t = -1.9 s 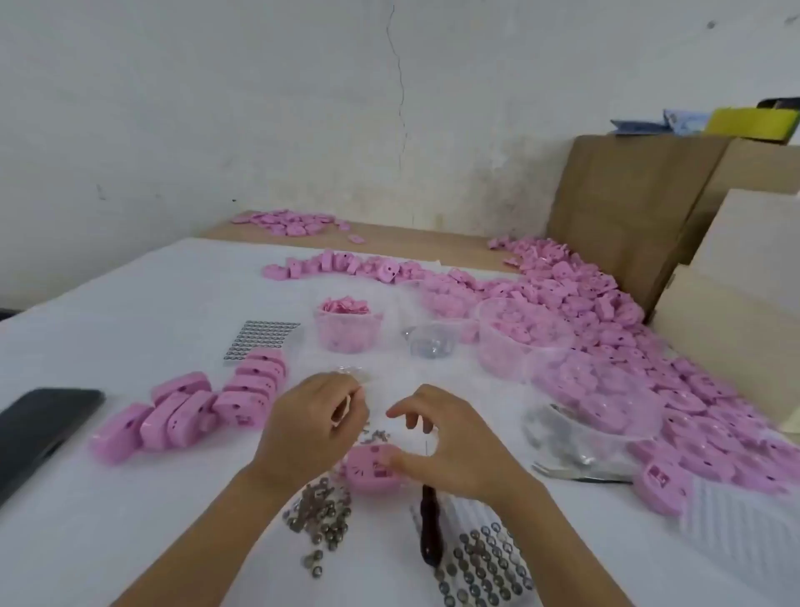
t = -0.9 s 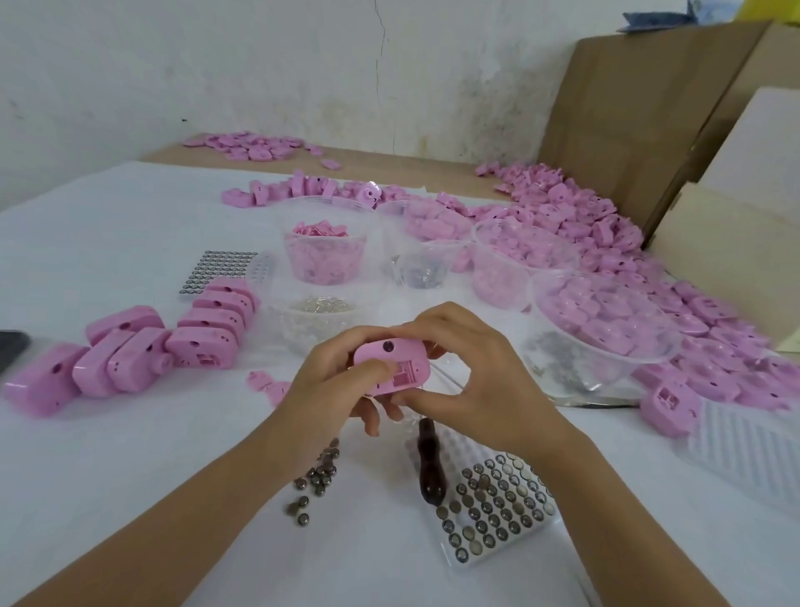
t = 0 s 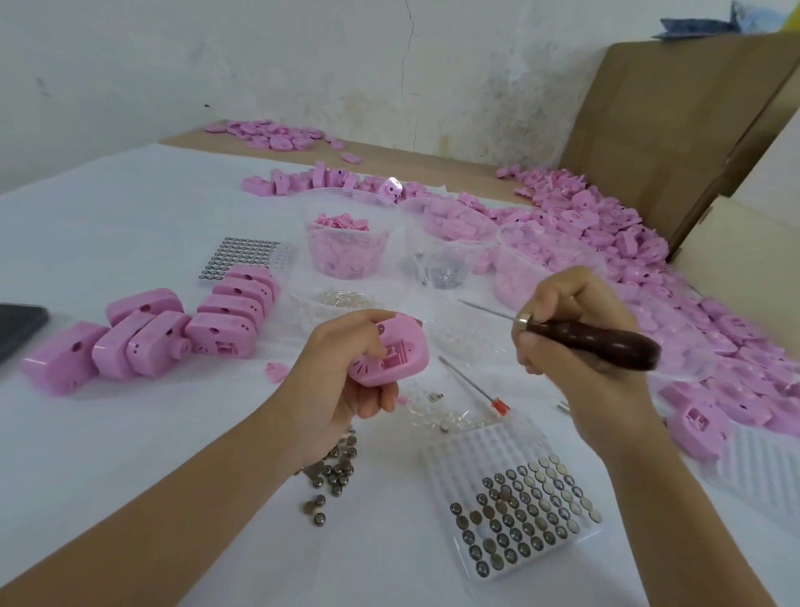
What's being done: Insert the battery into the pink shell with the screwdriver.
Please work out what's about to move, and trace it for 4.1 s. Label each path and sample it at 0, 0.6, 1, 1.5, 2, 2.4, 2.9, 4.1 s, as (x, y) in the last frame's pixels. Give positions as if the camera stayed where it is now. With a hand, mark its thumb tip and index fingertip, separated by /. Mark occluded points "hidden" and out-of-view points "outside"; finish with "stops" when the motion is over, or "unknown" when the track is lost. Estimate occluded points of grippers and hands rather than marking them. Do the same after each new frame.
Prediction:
pink toy projector shell: (392, 350) (404, 378) (404, 388) (403, 389) (403, 390) (404, 390) (404, 392) (391, 402)
awl-like screwdriver with dark wooden handle: (581, 338) (550, 382) (531, 383) (527, 386) (528, 386) (532, 385) (524, 389) (510, 414)
left hand: (387, 360)/(424, 340) (395, 381)/(436, 367) (398, 390)/(442, 388) (394, 388)/(434, 388) (394, 390)/(433, 390) (395, 390)/(433, 391) (395, 392)/(422, 389) (394, 392)/(388, 395)
right hand: (513, 339)/(540, 326) (487, 373)/(470, 376) (474, 380)/(451, 394) (469, 378)/(446, 395) (468, 380)/(445, 397) (471, 375)/(446, 392) (464, 384)/(440, 400) (438, 397)/(419, 424)

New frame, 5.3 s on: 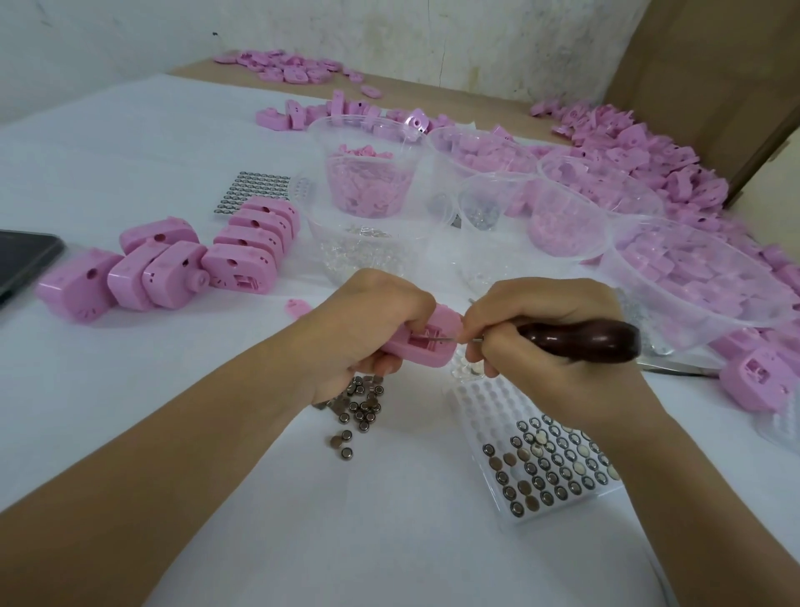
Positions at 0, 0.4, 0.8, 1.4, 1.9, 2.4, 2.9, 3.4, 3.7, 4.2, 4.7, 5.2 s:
pink toy projector shell: (426, 335) (428, 287) (394, 269) (392, 265) (396, 265) (398, 265) (398, 266) (411, 258) (423, 270) (426, 268) (444, 265) (452, 271)
awl-like screwdriver with dark wooden handle: (565, 339) (707, 280) (486, 355) hidden hidden hidden (495, 353) stops
tiny metal piece: hidden hidden hidden hidden hidden (385, 377) (382, 375) (442, 297) (470, 271) (479, 252) (472, 260) (472, 267)
left hand: (416, 327)/(434, 329) (424, 293)/(451, 273) (375, 249)/(421, 238) (373, 236)/(414, 224) (376, 235)/(414, 224) (376, 237)/(412, 229) (373, 239)/(413, 230) (382, 238)/(422, 217) (397, 248)/(438, 226) (399, 249)/(438, 226) (426, 248)/(448, 202) (442, 262)/(461, 211)
right hand: (488, 325)/(453, 334) (597, 238)/(569, 246) (498, 344)/(454, 328) (385, 361)/(361, 351) (380, 370)/(386, 368) (383, 366)/(381, 366) (381, 363)/(380, 368) (455, 298)/(458, 302) (475, 284)/(480, 271) (475, 260)/(481, 254) (471, 266)/(477, 267) (472, 276)/(471, 271)

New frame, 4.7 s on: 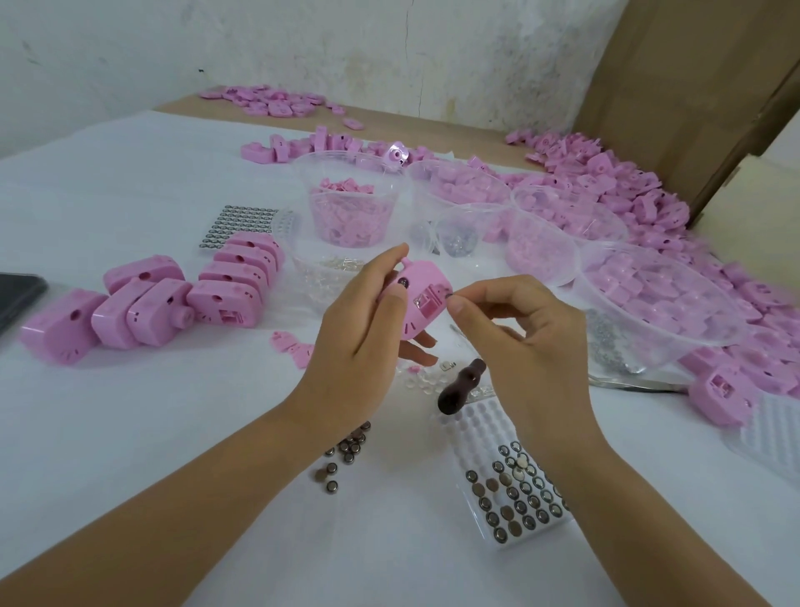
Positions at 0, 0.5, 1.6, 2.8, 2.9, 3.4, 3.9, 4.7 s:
pink toy projector shell: (421, 298) (429, 302) (400, 295) (394, 289) (400, 295) (410, 304) (416, 311) (418, 316)
tiny metal piece: (448, 293) (448, 299) (429, 297) hidden hidden hidden hidden hidden
left hand: (404, 283)/(423, 240) (419, 294)/(436, 246) (424, 295)/(421, 263) (376, 283)/(409, 253) (379, 287)/(418, 261) (393, 294)/(427, 267) (406, 299)/(439, 278) (444, 312)/(454, 276)
right hand: (447, 298)/(451, 300) (449, 306)/(447, 304) (437, 305)/(427, 311) (448, 304)/(455, 305) (454, 298)/(466, 297) (442, 302)/(450, 286) (457, 309)/(446, 292) (450, 330)/(456, 261)

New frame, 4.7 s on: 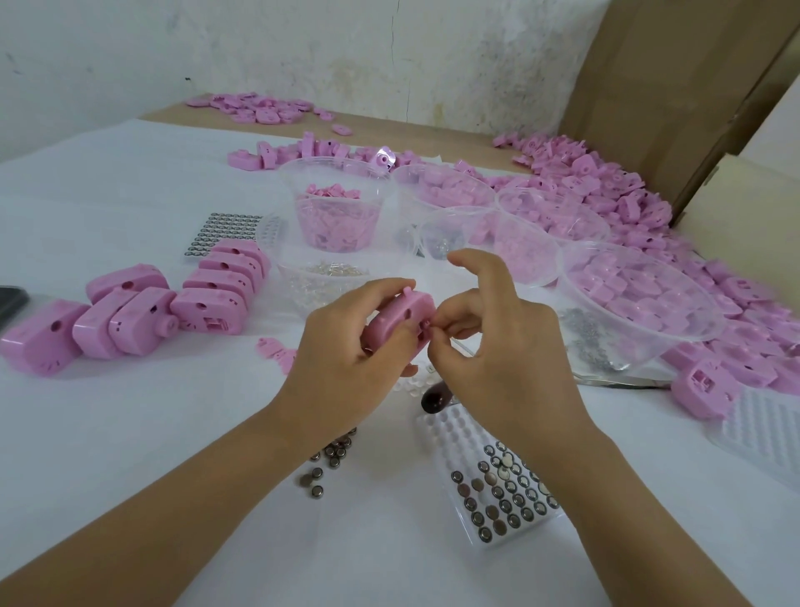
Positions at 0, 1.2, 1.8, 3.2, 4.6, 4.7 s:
pink toy projector shell: (400, 319) (401, 321) (377, 294) (362, 277) (391, 299) (393, 300)
silver button battery: hidden hidden hidden (384, 334) (412, 301) (412, 301)
left hand: (425, 315)/(434, 279) (416, 316)/(430, 286) (365, 280)/(390, 262) (349, 268)/(371, 243) (383, 293)/(387, 258) (388, 296)/(391, 259)
right hand: (434, 332)/(438, 264) (425, 328)/(439, 269) (352, 414)/(351, 410) (382, 359)/(376, 319) (431, 305)/(423, 298) (430, 301)/(425, 302)

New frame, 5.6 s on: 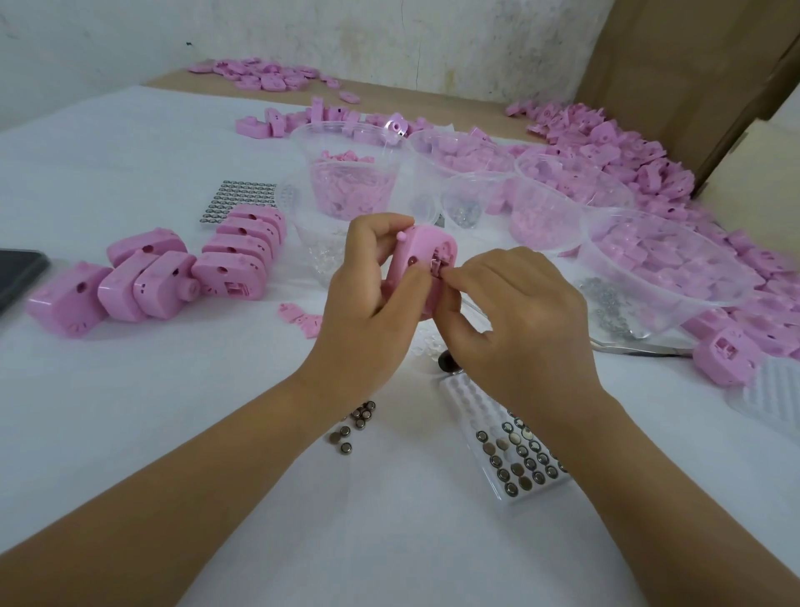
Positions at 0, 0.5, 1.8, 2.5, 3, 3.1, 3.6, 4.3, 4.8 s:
pink toy projector shell: (422, 264) (412, 259) (383, 237) (420, 259) (415, 255) (407, 247) (382, 229) (381, 230) (420, 261)
silver button battery: hidden hidden (390, 355) (440, 259) (434, 257) (425, 248) hidden hidden hidden
silver button battery: hidden hidden hidden hidden hidden hidden (362, 391) (397, 325) (441, 272)
left hand: (425, 259)/(423, 222) (411, 253)/(412, 219) (388, 241)/(379, 201) (434, 275)/(423, 219) (426, 269)/(417, 218) (420, 261)/(406, 210) (402, 243)/(381, 191) (397, 246)/(379, 194) (435, 278)/(426, 222)
right hand: (462, 269)/(463, 291) (443, 281)/(435, 272) (399, 341)/(403, 351) (453, 251)/(455, 259) (471, 243)/(467, 253) (470, 246)/(469, 261) (363, 393)/(364, 391) (407, 319)/(412, 320) (453, 268)/(456, 274)

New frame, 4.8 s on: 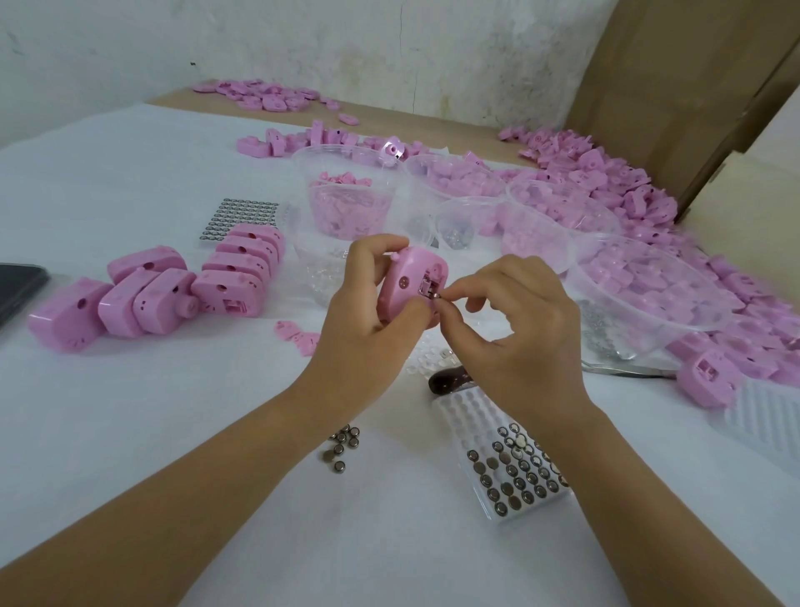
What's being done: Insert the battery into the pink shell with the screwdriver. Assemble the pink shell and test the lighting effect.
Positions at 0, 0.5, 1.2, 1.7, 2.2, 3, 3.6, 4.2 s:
pink toy projector shell: (414, 284) (419, 289) (418, 313) (417, 343) (428, 290) (460, 167) (459, 174) (430, 228)
left hand: (428, 301)/(420, 247) (437, 305)/(426, 249) (418, 267)/(437, 289) (435, 296)/(419, 324) (465, 289)/(453, 290) (484, 151)/(511, 143) (513, 159)/(513, 163) (425, 132)/(443, 201)
right hand: (446, 290)/(449, 296) (458, 284)/(457, 296) (451, 308)/(444, 263) (436, 354)/(436, 339) (425, 321)/(421, 272) (464, 198)/(454, 153) (477, 203)/(452, 155) (456, 230)/(467, 219)

